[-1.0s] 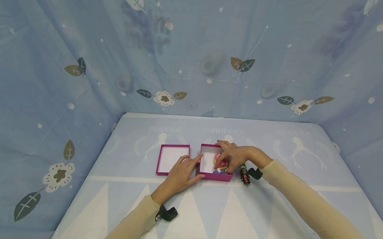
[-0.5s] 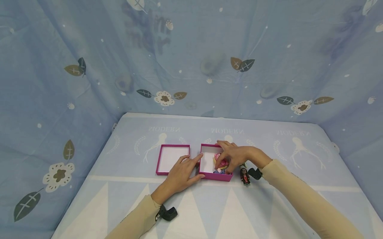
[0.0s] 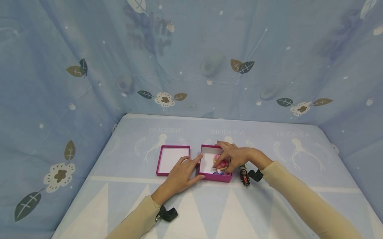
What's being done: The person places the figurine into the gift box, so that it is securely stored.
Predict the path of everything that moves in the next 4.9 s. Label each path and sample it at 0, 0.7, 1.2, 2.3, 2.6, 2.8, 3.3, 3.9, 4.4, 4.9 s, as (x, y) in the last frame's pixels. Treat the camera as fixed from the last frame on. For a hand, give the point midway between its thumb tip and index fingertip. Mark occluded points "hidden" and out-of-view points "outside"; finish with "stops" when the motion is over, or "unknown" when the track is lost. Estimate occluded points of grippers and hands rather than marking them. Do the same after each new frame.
right hand: (219, 171) (219, 164) (234, 153) (236, 155) (235, 156) (234, 156) (233, 158) (231, 160) (235, 160) (239, 159)

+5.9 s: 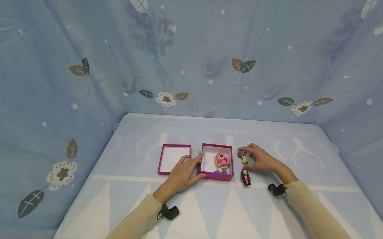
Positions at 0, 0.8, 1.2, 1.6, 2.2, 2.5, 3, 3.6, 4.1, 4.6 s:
gray-haired figurine in yellow: (243, 157) (244, 153) (239, 152) (238, 150) (229, 149) (226, 150) (219, 153) (214, 155) stops
right hand: (239, 159) (240, 156) (234, 154) (233, 153) (225, 152) (222, 153) (216, 156) (210, 157) (209, 158) (207, 158)

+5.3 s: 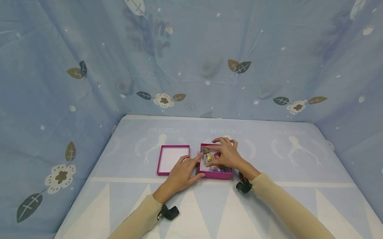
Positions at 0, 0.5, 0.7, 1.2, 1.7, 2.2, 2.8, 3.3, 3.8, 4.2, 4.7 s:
right hand: (204, 156) (204, 158) (204, 159) (205, 161) (205, 161) (205, 161) (206, 160) (207, 160) (207, 160) (207, 158) (224, 152)

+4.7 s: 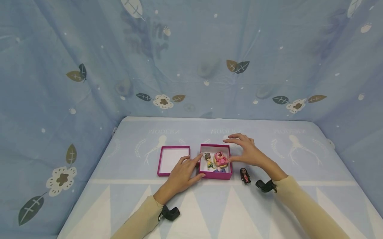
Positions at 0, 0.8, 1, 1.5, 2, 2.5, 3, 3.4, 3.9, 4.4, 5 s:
black-haired figurine in dark robe: (245, 176) (245, 176) (245, 177) (245, 177) (246, 175) (247, 171) (245, 167) (242, 162) (232, 157) (224, 156) (217, 157)
right hand: (224, 152) (239, 171) (240, 174) (243, 178) (243, 177) (244, 173) (243, 169) (240, 164) (230, 159) (221, 157) (215, 158)

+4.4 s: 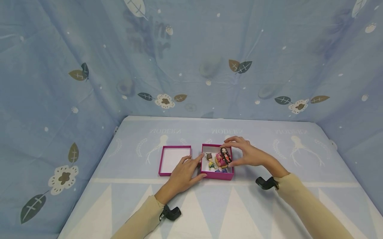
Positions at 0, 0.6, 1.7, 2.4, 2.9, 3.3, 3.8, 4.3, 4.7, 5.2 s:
black-haired figurine in dark robe: (226, 156) (219, 157) (210, 160) (209, 161) stops
right hand: (223, 157) (217, 158) (207, 161) (206, 163) stops

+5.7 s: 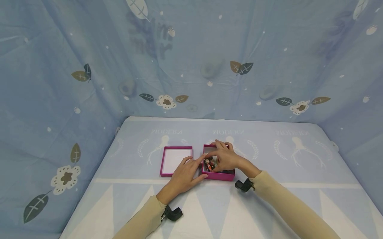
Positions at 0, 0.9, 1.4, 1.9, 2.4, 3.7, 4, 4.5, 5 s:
left hand: (204, 165) (204, 165) (205, 165) (205, 165) (205, 165) (204, 165) (204, 165) (192, 155) (167, 158)
right hand: (207, 166) (207, 166) (207, 166) (206, 166) (207, 166) (207, 166) (206, 165) (205, 154) (186, 163)

